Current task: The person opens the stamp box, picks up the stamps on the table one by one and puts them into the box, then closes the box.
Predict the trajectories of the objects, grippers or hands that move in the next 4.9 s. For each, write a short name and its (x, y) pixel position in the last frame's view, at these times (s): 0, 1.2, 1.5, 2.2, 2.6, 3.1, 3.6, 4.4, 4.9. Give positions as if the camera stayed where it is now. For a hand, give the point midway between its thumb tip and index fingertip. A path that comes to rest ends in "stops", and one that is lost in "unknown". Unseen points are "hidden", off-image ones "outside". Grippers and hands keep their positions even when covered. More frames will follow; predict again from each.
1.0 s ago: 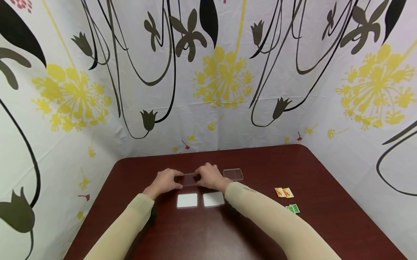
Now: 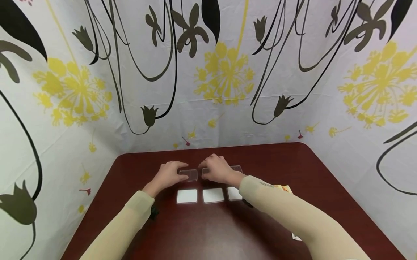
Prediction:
left hand: (192, 171) (212, 185) (212, 186) (233, 188) (236, 192) stops
right hand: (203, 173) (250, 171) (267, 170) (281, 185) (281, 188) (282, 191) (282, 190) (280, 187) (280, 183)

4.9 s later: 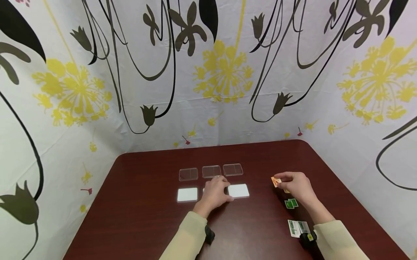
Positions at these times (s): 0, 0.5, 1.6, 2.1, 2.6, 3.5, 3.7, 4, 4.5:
orange stamp: (276, 181) (271, 179) (247, 188) (245, 190) stops
right hand: (280, 181) (275, 179) (252, 186) (248, 187) stops

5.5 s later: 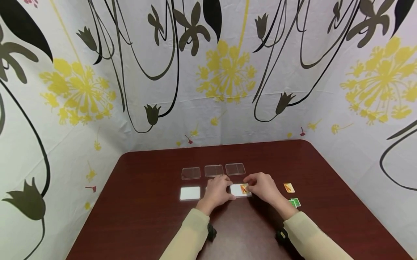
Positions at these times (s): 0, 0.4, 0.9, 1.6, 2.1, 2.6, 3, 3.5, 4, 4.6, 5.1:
orange stamp: (289, 188) (289, 188) (289, 188) (289, 188) (289, 188) (288, 188) (288, 187) (288, 187) (287, 184) (283, 180) (274, 180)
right hand: (249, 185) (251, 183) (260, 178) (284, 179) (291, 187) (290, 188) (290, 188) (289, 188) (291, 183) (286, 179) (278, 179)

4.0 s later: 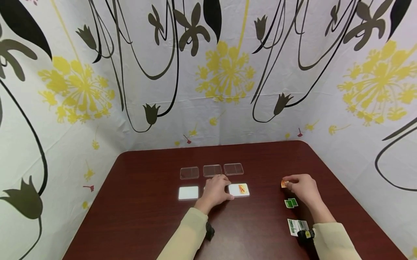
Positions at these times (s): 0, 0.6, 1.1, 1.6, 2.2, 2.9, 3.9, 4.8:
orange stamp: (285, 184) (281, 179) (272, 180) (260, 183) (245, 184) (235, 189) stops
right hand: (288, 183) (284, 179) (276, 179) (264, 182) (249, 183) (238, 186) stops

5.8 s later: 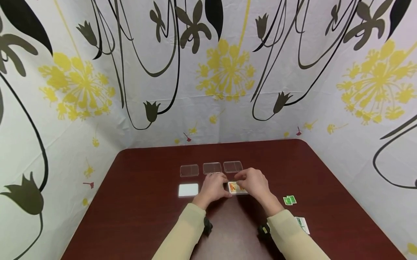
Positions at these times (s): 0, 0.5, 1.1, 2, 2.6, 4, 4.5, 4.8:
green stamp: (287, 201) (287, 201) (287, 201) (287, 199) (288, 199) (271, 188) (249, 185) (234, 183)
left hand: (234, 189) (230, 185) (214, 187) (211, 189) stops
right hand: (240, 180) (250, 176) (278, 179) (290, 199) (292, 201) (275, 186) (252, 184) (238, 182)

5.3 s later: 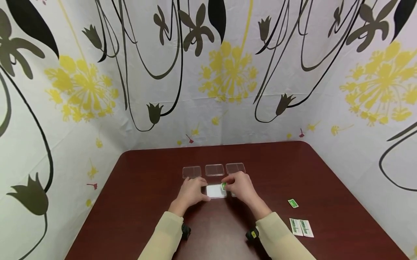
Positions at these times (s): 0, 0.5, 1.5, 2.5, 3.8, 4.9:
right hand: (227, 185) (225, 188) (225, 183) (255, 176) (294, 200) (294, 204)

